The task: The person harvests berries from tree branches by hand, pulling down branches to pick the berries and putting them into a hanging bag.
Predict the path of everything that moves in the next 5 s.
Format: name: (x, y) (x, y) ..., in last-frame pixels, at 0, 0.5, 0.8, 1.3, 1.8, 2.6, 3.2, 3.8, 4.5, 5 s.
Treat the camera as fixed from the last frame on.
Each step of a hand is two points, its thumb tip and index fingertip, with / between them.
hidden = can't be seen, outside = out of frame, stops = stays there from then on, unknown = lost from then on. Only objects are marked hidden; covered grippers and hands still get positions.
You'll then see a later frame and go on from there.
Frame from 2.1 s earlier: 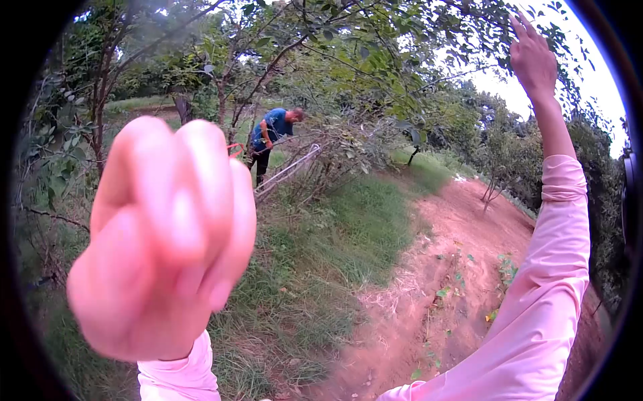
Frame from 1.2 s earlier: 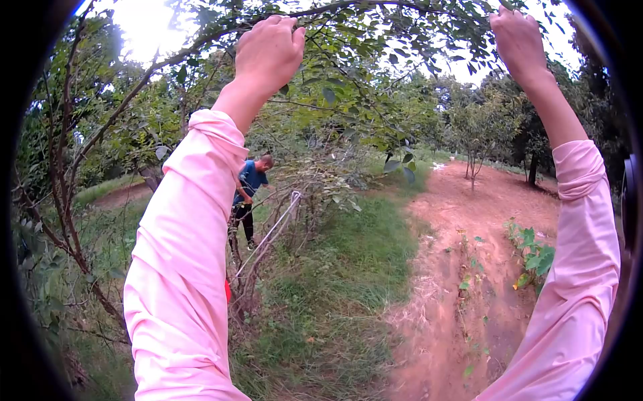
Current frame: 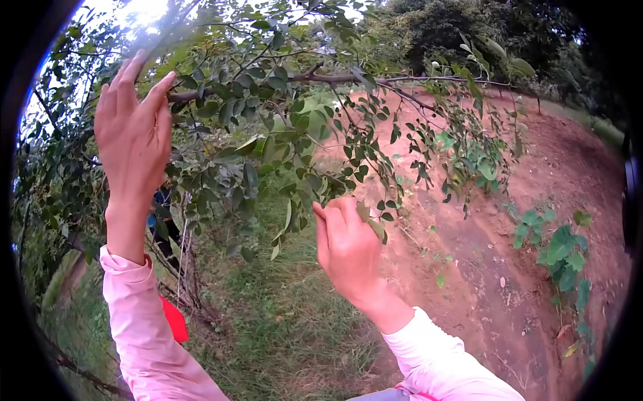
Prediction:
leafy berry tree branch: (236, 85) (257, 123) (302, 179) (343, 205) (346, 225) (344, 268) (331, 249) (329, 252) (406, 261) (418, 254)
left hand: (163, 97)/(171, 75) (194, 142)/(200, 123) (220, 198)/(230, 176) (225, 233)/(237, 202) (214, 254)/(230, 220) (204, 302)/(224, 274) (399, 373)/(397, 366) (434, 304)/(428, 285) (432, 271)/(430, 272) unknown
right hand: (323, 218)/(327, 216) (330, 248)/(333, 245) (352, 297)/(353, 285) (477, 257)/(475, 248) (455, 250)/(458, 237) (437, 321)/(441, 316) (453, 315)/(456, 306) (447, 318)/(448, 308) (464, 319)/(467, 307) (452, 307)/(438, 309)

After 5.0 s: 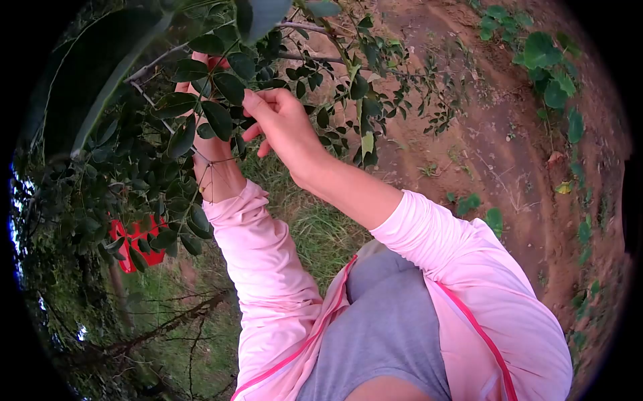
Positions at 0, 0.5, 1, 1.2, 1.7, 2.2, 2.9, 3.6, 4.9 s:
leafy berry tree branch: (133, 77) (141, 89) hidden hidden hidden hidden hidden hidden hidden
handful of small berries: hidden hidden (382, 185) (418, 153) (474, 100) (481, 114) (507, 131) hidden hidden
right hand: (250, 99)/(253, 105) (258, 106)/(261, 111) (380, 172)/(373, 175) (457, 140)/(448, 142) (472, 105)/(472, 101) (471, 108)/(473, 109) (514, 128)/(508, 127) (471, 111)/(473, 104) (444, 118)/(441, 134)

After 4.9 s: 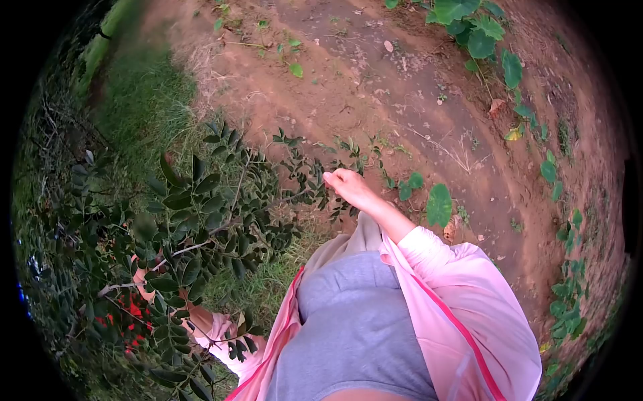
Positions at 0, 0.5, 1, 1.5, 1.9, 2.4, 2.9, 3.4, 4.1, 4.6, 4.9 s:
leafy berry tree branch: hidden hidden hidden (142, 308) (132, 311) (122, 295) (122, 287) (131, 277) (122, 281) (117, 285) (120, 277)
right hand: (325, 175)/(330, 184) (328, 179)/(335, 181) (387, 128)/(379, 135) (307, 157)/(317, 163) (310, 168)/(317, 172) (330, 158)/(332, 154) (342, 142)/(349, 134) (341, 125)/(339, 121) (312, 131)/(320, 133) (315, 137)/(317, 139) (334, 126)/(337, 128)

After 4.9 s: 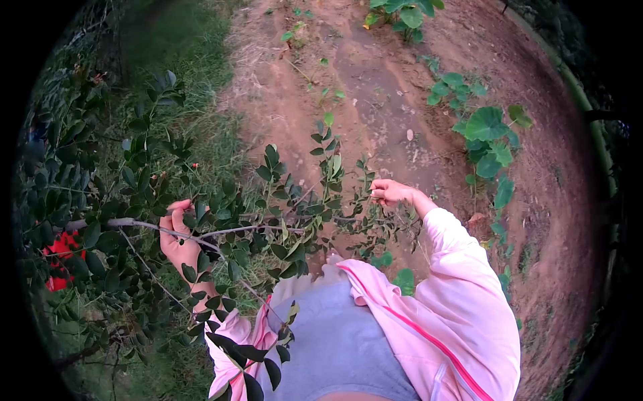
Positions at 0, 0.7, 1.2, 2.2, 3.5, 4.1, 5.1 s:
leafy berry tree branch: (113, 223) (113, 238) (105, 227) (101, 215) (99, 227) (101, 232) (85, 227)
handful of small berries: hidden hidden (145, 206) (236, 172) hidden hidden (179, 123)
left hand: (172, 208)/(181, 205) (177, 231)/(187, 227) (186, 238)/(192, 232) (175, 232)/(179, 223) (182, 237)/(187, 227) (173, 229)/(182, 224) (186, 233)/(190, 227)
right hand: (373, 193)/(374, 195) (299, 135)/(302, 158) (148, 212)/(154, 205) (228, 164)/(242, 168) (147, 187)/(149, 189) (188, 183)/(196, 191) (151, 105)/(148, 127)

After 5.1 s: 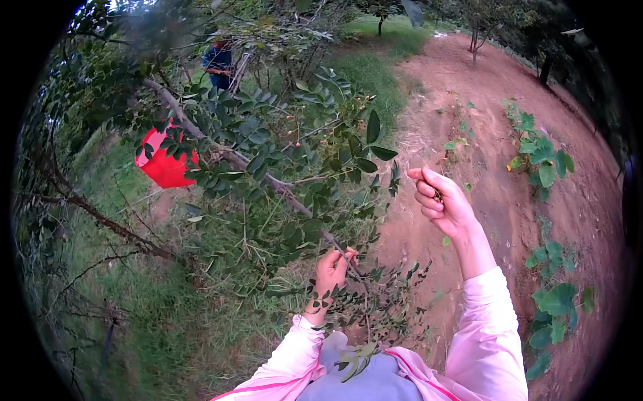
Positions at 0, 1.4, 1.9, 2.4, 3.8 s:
leafy berry tree branch: (263, 175) (251, 166) (248, 165) (245, 167) (223, 172)
handful of small berries: (438, 195) (363, 154) (346, 143) (422, 144) hidden
left hand: (348, 254)/(353, 253) (351, 234)/(356, 233) (351, 235)/(355, 233) (352, 242)/(351, 234) (343, 234)/(345, 236)
right hand: (429, 169)/(413, 177) (353, 131)/(341, 145) (336, 126)/(330, 139) (423, 139)/(422, 152) (371, 130)/(374, 126)

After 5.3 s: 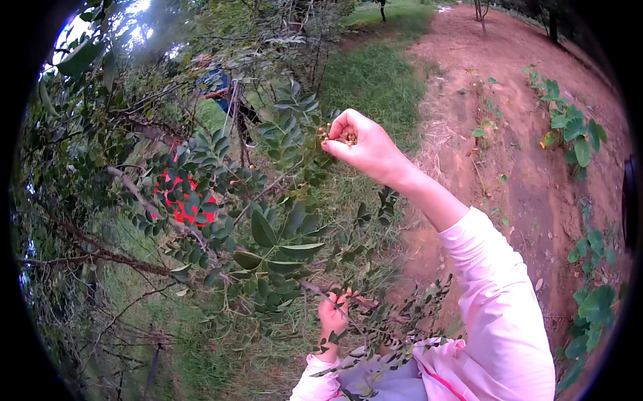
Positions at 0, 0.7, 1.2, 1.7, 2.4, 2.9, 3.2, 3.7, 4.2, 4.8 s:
handful of small berries: (347, 136) (364, 146) (375, 153) (384, 163) (396, 177) (324, 196) (312, 202) hidden hidden (322, 209)
left hand: (345, 294)/(347, 294) (345, 298)/(349, 295) (342, 297)/(348, 298) (346, 302)/(349, 302) (342, 306)/(349, 305) (339, 313)/(343, 311) (338, 314)/(344, 312) (343, 310)/(348, 309) stops
right hand: (325, 145)/(333, 135) (374, 115)/(380, 119) (363, 132)/(354, 142) (318, 136)/(333, 147) (387, 157)/(376, 170) (306, 207)/(305, 204) (296, 213)/(297, 206) (362, 198)/(359, 204) (322, 191)/(316, 204) (305, 200)/(316, 212)

